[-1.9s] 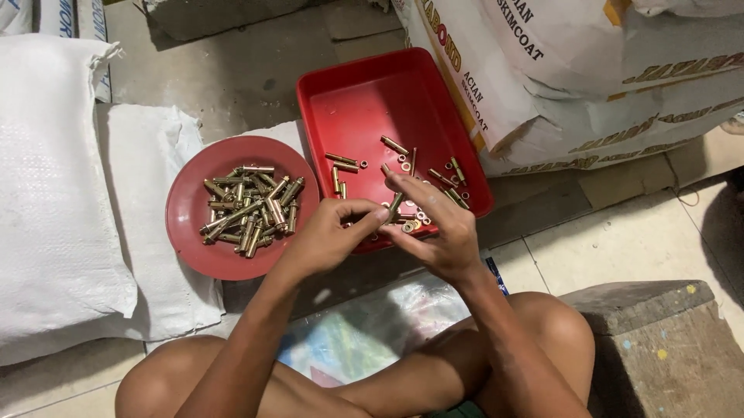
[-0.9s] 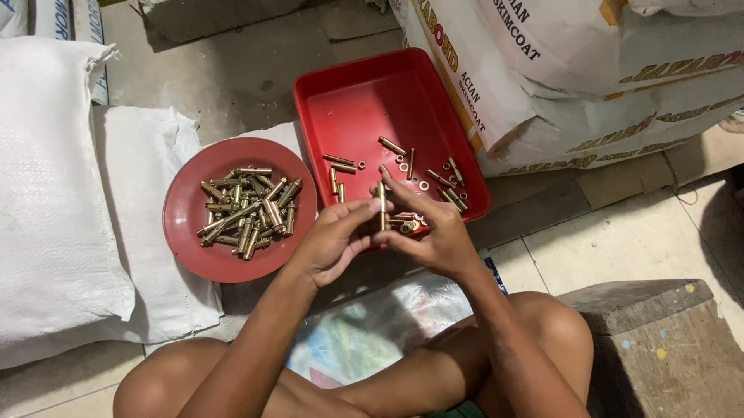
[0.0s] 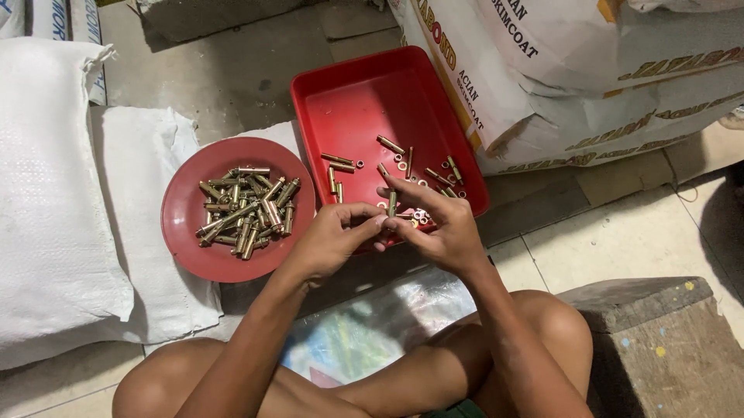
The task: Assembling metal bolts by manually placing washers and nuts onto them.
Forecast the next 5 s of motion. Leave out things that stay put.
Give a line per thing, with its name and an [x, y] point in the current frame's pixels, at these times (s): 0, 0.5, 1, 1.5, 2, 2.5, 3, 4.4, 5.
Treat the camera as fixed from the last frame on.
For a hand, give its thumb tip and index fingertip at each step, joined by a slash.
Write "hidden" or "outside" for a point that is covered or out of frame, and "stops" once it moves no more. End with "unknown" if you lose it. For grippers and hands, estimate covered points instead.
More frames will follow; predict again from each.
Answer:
brass sleeve anchor bolt: [392, 206] [398, 203] [396, 207] [387, 200] [380, 210] [352, 198] [346, 210] [363, 208] [363, 209]
left hand: [382, 222]/[391, 221] [390, 231]/[393, 210] [387, 216]/[380, 200] [371, 204]/[373, 195] [366, 227]/[377, 223] [341, 210]/[345, 197] [335, 230]/[343, 217] [355, 225]/[359, 211] [356, 220]/[361, 209]
right hand: [386, 227]/[387, 183] [396, 202]/[402, 178] [407, 198]/[409, 187] [403, 195]/[399, 191] [382, 197]/[384, 203] [391, 207]/[388, 198] [386, 215]/[390, 208] [384, 200]/[389, 188] [373, 193]/[370, 187]

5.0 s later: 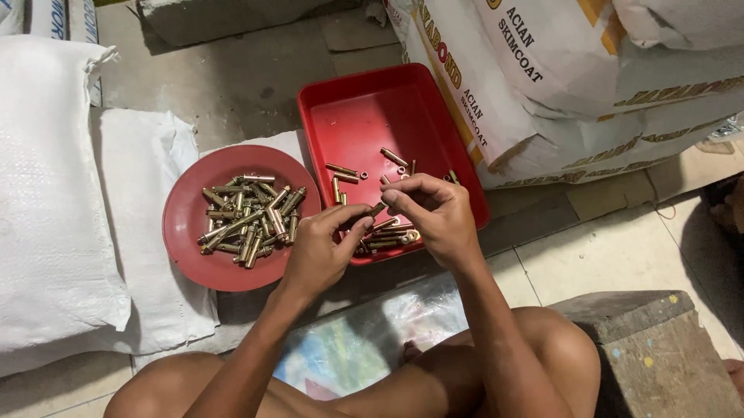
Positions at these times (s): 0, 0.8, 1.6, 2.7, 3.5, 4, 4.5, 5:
brass sleeve anchor bolt: [375, 210] [326, 189] [345, 197] [362, 208] [368, 213] [367, 204] [368, 204] [341, 217]
small metal washer: [386, 199] [337, 184] [355, 194] [371, 206] [379, 213] [372, 195] [373, 199] [354, 203]
small hex nut: hidden hidden [362, 192] [374, 204] [383, 212] [374, 192] [375, 197] [354, 200]
left hand: [369, 220]/[374, 210] [323, 198]/[324, 188] [334, 210]/[338, 199] [349, 219]/[354, 208] [353, 223]/[354, 210] [355, 220]/[365, 211] [353, 209]/[357, 210] [339, 204]/[339, 192]
right hand: [387, 195]/[384, 189] [372, 190]/[364, 178] [365, 202]/[365, 178] [374, 211]/[378, 189] [394, 207]/[393, 227] [358, 225]/[353, 209] [354, 212]/[351, 199] [339, 228]/[341, 209]

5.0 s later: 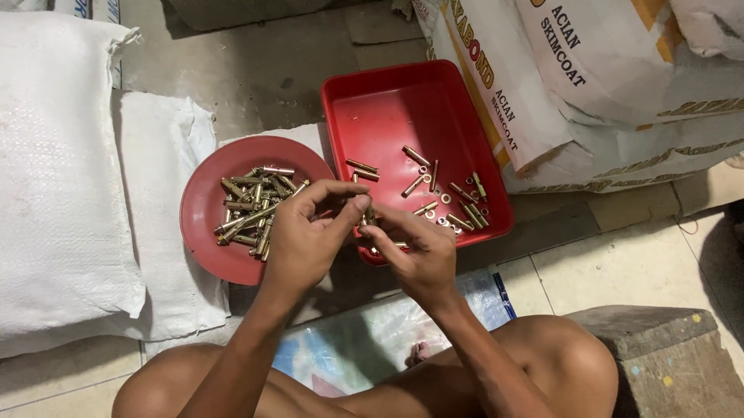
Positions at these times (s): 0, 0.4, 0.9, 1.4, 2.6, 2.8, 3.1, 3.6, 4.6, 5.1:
brass sleeve anchor bolt: [367, 217] [362, 221] [396, 209] [398, 201] [396, 205] [389, 212] [384, 217] stops
small metal washer: [381, 203] [364, 205] [407, 200] [404, 192] [379, 200] [370, 206] hidden hidden hidden hidden
small hex nut: [382, 199] [364, 201] [410, 197] [407, 189] [374, 199] [365, 205] hidden hidden [359, 217] hidden
left hand: [366, 203]/[367, 190] [359, 199]/[362, 203] [382, 212]/[386, 203] [377, 211]/[384, 196] [358, 201]/[364, 186] [361, 207]/[366, 214] [361, 209]/[365, 230] [365, 218]/[363, 227] [367, 228]/[361, 225] [372, 223]/[368, 229]
right hand: [364, 228]/[368, 209] [358, 249]/[365, 227] [370, 232]/[381, 225] [384, 217]/[380, 208] [423, 212]/[412, 201] [415, 218]/[407, 205] [408, 223]/[401, 210] [416, 216]/[404, 206] [410, 219]/[399, 211] [402, 221]/[394, 212]

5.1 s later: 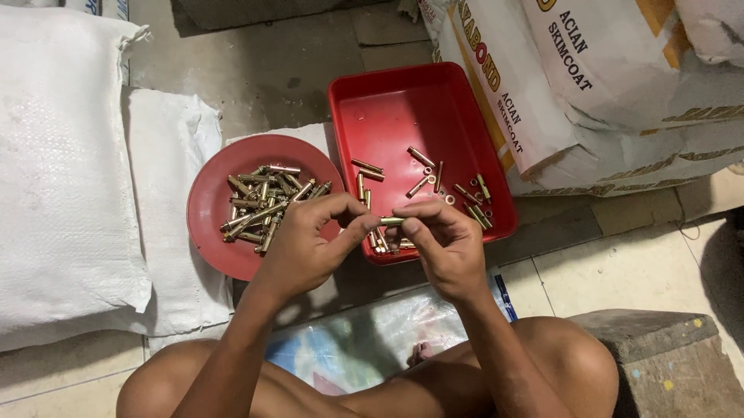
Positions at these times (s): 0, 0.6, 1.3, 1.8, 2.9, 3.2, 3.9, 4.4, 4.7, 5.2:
brass sleeve anchor bolt: [389, 221] [391, 216] [310, 204] hidden hidden hidden hidden hidden hidden hidden
brass threaded bolt: hidden hidden hidden hidden hidden hidden [390, 190] [396, 191] [410, 223] [410, 222]
brass anchor sleeve: hidden hidden hidden hidden [422, 204] [425, 192] [449, 197] [426, 212] [456, 218] [443, 221]
left hand: [377, 222]/[372, 228] [378, 220]/[371, 217] [306, 212]/[304, 194] [389, 253]/[394, 211] [406, 237]/[407, 232] [392, 245]/[400, 236] [388, 183]/[389, 161] [392, 199]/[393, 178] [412, 220]/[415, 213] [397, 202]/[407, 187]
right hand: [406, 220]/[398, 211] [410, 212]/[402, 204] [393, 218]/[396, 171] [442, 218]/[446, 181] [426, 212]/[428, 202] [433, 205]/[428, 184] [447, 213]/[452, 183] [428, 225]/[427, 205] [448, 208]/[438, 211] [456, 205]/[428, 198]

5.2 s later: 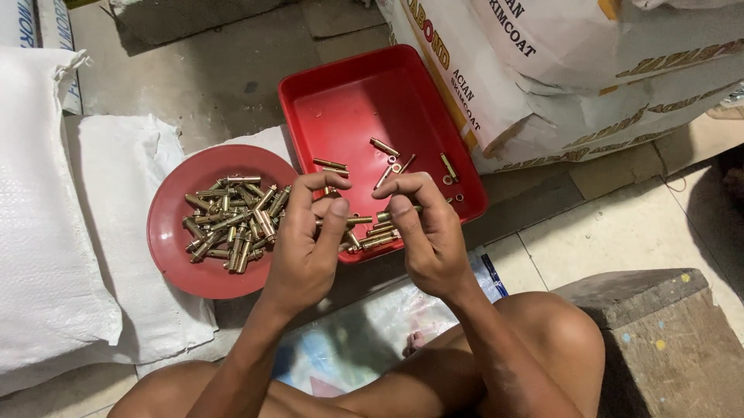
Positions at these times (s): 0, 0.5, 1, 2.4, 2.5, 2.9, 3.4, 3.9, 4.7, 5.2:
brass threaded bolt: [356, 221] [354, 224] [356, 217] [368, 223] [368, 222] [371, 214] [339, 211] [342, 213] [350, 218] [351, 216]
brass anchor sleeve: [387, 216] [368, 223] [387, 215] hidden hidden [373, 211] [339, 211] [342, 213] [350, 218] [350, 217]
left hand: [338, 202]/[350, 186] [345, 226]/[362, 179] [361, 219]/[369, 192] [364, 240]/[363, 225] [366, 239]/[366, 232] [370, 229]/[370, 233] [330, 226]/[335, 215] [333, 229]/[339, 218] [345, 230]/[351, 218] [341, 231]/[350, 220]
right hand: [396, 198]/[371, 194] [381, 216]/[354, 192] [379, 214]/[372, 200] [376, 209]/[365, 203] [375, 209]/[368, 204] [388, 190]/[376, 192] [396, 218]/[400, 210] [386, 219]/[393, 215] [368, 209]/[364, 202] [373, 211]/[370, 188]

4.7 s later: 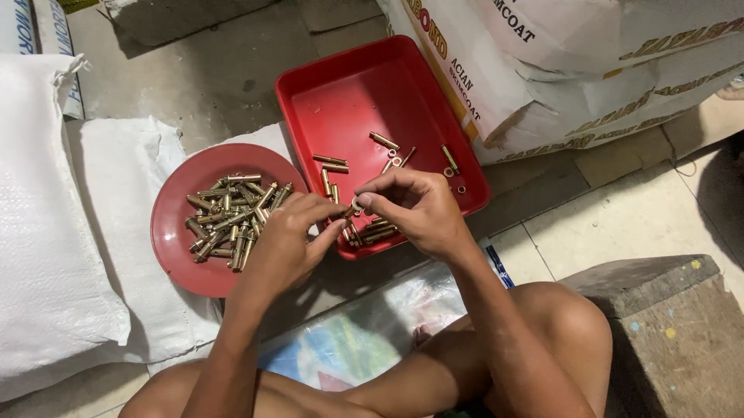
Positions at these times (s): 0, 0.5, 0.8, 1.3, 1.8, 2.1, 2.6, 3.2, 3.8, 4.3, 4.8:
brass threaded bolt: [348, 214] [349, 211] [320, 200] [347, 215] [350, 210] [349, 210] [350, 210] [355, 210] [356, 212] [348, 193] [348, 197]
brass anchor sleeve: [348, 214] [347, 212] [318, 201] [345, 216] [349, 211] [348, 210] [349, 210] [354, 210] [355, 213] [348, 194] [347, 194]
small metal washer: [357, 203] [353, 205] [326, 196] [358, 210] [361, 206] [360, 206] [362, 206] [368, 205] [369, 210] [352, 183] [340, 175]
small hex nut: hidden hidden hidden [376, 187] [367, 204] [365, 203] [366, 204] [372, 205] [373, 209] [355, 179] [339, 172]
left hand: [343, 225]/[349, 214] [339, 226]/[348, 215] [315, 215]/[320, 202] [339, 229]/[347, 216] [336, 224]/[345, 212] [336, 224]/[344, 212] [336, 222]/[345, 210] [339, 222]/[349, 210] [341, 225]/[350, 213] [343, 216]/[350, 205] [350, 215]/[368, 221]
right hand: [364, 204]/[361, 197] [370, 205]/[366, 183] [408, 199]/[409, 181] [383, 201]/[381, 187] [372, 211]/[366, 198] [372, 209]/[369, 198] [371, 210]/[365, 202] [379, 214]/[368, 196] [378, 203]/[385, 215] [373, 214]/[366, 196] [355, 225]/[350, 188]

